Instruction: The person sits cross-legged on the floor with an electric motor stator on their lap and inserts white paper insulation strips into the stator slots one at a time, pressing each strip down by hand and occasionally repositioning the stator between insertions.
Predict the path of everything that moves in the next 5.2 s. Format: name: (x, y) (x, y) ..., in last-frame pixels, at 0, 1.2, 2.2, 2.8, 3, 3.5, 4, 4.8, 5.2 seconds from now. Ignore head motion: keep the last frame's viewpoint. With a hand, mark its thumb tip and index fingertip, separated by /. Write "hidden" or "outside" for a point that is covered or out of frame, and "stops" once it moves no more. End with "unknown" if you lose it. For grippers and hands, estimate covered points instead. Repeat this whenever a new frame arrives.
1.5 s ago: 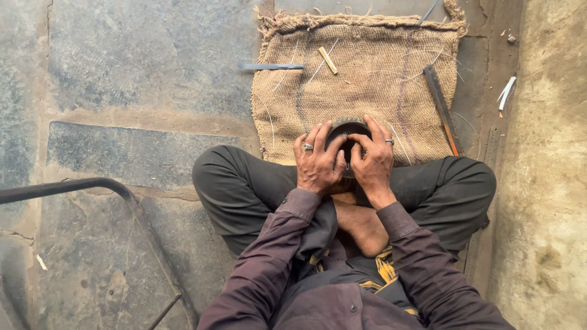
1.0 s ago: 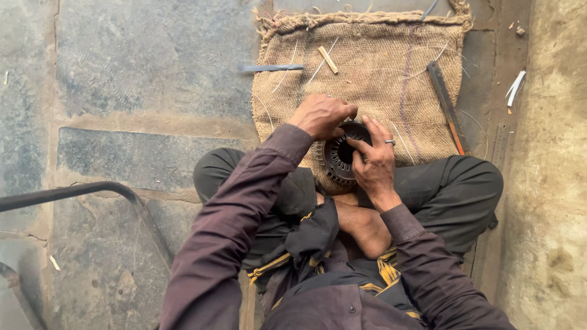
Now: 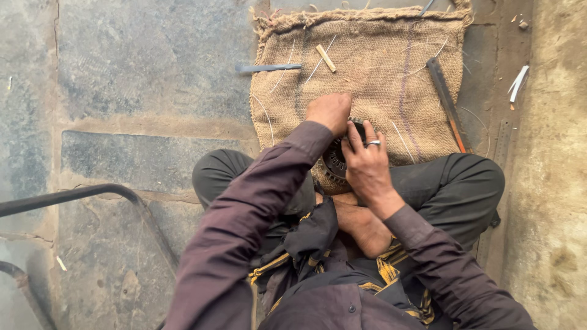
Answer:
left hand: (347, 119)/(344, 102) (341, 121)/(344, 108) (340, 130)/(343, 112) (290, 126)/(289, 114) (293, 123)/(291, 112) (295, 123)/(293, 112) (296, 122)/(294, 112) (339, 135)/(336, 117) (339, 130)/(340, 121)
right hand: (353, 153)/(346, 139) (349, 164)/(346, 138) (350, 167)/(345, 141) (347, 145)/(343, 131) (347, 144)/(343, 130) (349, 143)/(346, 130) (349, 142)/(344, 128) (353, 134)/(358, 113) (354, 133)/(357, 115)

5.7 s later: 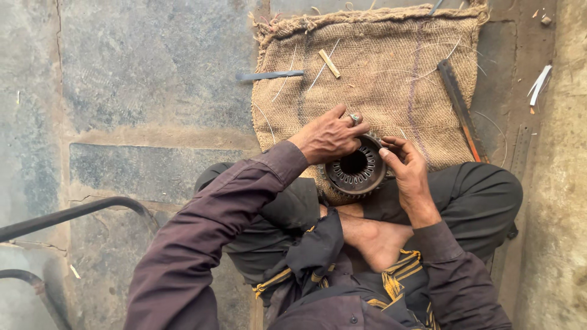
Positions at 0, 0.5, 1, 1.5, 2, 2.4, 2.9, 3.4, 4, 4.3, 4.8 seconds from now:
left hand: (349, 147)/(340, 144) (350, 146)/(341, 144) (345, 149)/(343, 145) (356, 136)/(357, 132) (349, 141)/(359, 111) (340, 147)/(339, 145) (345, 148)/(340, 144) (344, 137)/(350, 131) (344, 143)/(350, 107) (334, 155)/(335, 149) (336, 153)/(333, 150)
right hand: (383, 152)/(385, 139) (380, 152)/(381, 140) (381, 153)/(381, 142) (380, 151)/(380, 142) (379, 150)/(381, 140) (363, 158)/(375, 140) stops

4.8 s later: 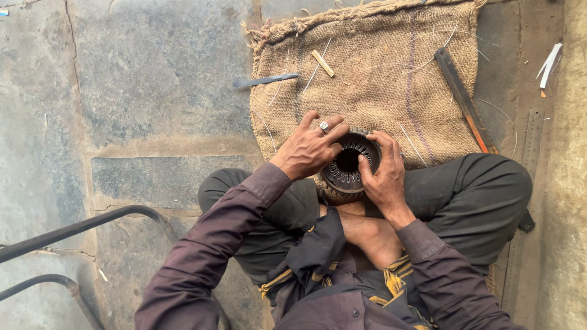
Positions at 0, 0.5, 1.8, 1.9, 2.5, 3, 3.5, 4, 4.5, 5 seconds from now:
finned metal motor stator: (349, 163) (349, 164) (350, 162) (350, 162) (353, 163) (344, 163) (338, 157) (330, 156) (333, 161) (347, 165)
bundle of white paper insulation strips: hidden hidden hidden hidden hidden hidden (477, 279) (477, 279) (474, 265) hidden
left hand: (332, 152)/(330, 150) (334, 147)/(333, 145) (309, 142)/(312, 137) (309, 143)/(313, 138) (318, 140)/(326, 140) (312, 141)/(322, 143) (308, 137)/(312, 136) (305, 141)/(315, 148) (308, 146)/(312, 143) (316, 147)/(318, 137)
right hand: (360, 158)/(371, 137) (360, 157)/(371, 136) (364, 159)/(375, 133) (352, 169)/(355, 145) (375, 156)/(382, 136) (402, 209)/(412, 188) (516, 279)/(524, 268) (486, 300)/(505, 289) (467, 271)/(488, 259) (497, 256)/(511, 243)

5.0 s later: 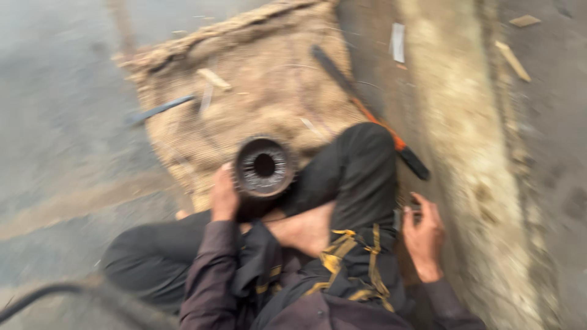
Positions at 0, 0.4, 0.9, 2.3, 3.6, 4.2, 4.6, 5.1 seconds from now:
finned metal motor stator: (264, 169) (263, 166) (283, 148) (233, 156) (233, 154) (245, 151) (243, 153) (238, 155)
left hand: (229, 161)/(229, 151) (225, 159)/(232, 149) (244, 143)/(244, 139) (202, 167)/(196, 159) (198, 156)/(201, 152) (242, 160)/(241, 162) (240, 165)/(239, 166) (232, 171)/(228, 171)
right hand: (405, 206)/(411, 192) (269, 132)/(275, 124) (293, 100)/(285, 109) (263, 154)/(263, 148) (244, 173)/(241, 163) (300, 160)/(299, 153) (298, 168)/(297, 164) (296, 168)/(296, 163)

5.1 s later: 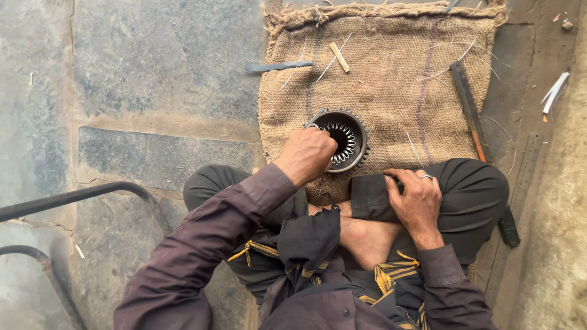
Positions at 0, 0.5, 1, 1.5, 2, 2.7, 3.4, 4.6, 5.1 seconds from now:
finned metal motor stator: (337, 142) (335, 142) (334, 139) (332, 139) (331, 138) (328, 141) (333, 140) (318, 142) (333, 140)
bundle of white paper insulation strips: hidden hidden (277, 174) (288, 155) (287, 154) (296, 167) (296, 153) (305, 159) (294, 144)
left hand: (325, 154)/(321, 153) (335, 154)/(320, 155) (284, 142)/(280, 144) (298, 137)/(302, 135) (297, 134)/(303, 133) (282, 142)/(321, 156) (307, 146)/(318, 157) (319, 165)/(326, 153) (305, 143)/(314, 141)
right hand: (386, 178)/(388, 173) (387, 177)/(389, 172) (337, 163)/(339, 151) (345, 159)/(344, 157) (342, 161)/(343, 158) (336, 157)/(332, 144) (348, 162)/(344, 154) (314, 148)/(310, 132) (356, 150)/(362, 143)

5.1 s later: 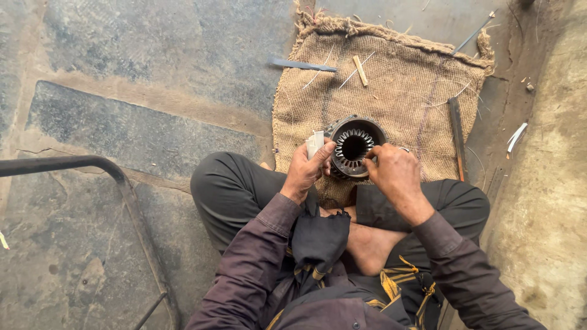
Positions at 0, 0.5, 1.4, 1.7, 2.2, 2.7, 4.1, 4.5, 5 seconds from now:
bundle of white paper insulation strips: (316, 145) (316, 144) (325, 151) (325, 151) (324, 152) (328, 153) (343, 211) (315, 157) (316, 159)
single white paper insulation strip: hidden (367, 159) (372, 164) (367, 162) (367, 171) (382, 158) hidden hidden hidden
left hand: (330, 146)/(333, 146) (331, 146)/(334, 145) (341, 156)/(343, 153) (341, 156)/(342, 153) (344, 157)/(344, 153) (347, 161)/(345, 155) (355, 224)/(346, 210) (336, 169)/(331, 160) (336, 166)/(334, 162)
right hand: (367, 161)/(373, 155) (364, 164)/(371, 156) (377, 173)/(389, 160) (369, 171)/(377, 168) (371, 175)/(379, 175) (390, 167)/(396, 164) (356, 217)/(358, 214) (370, 162)/(379, 154) (371, 157)/(379, 158)

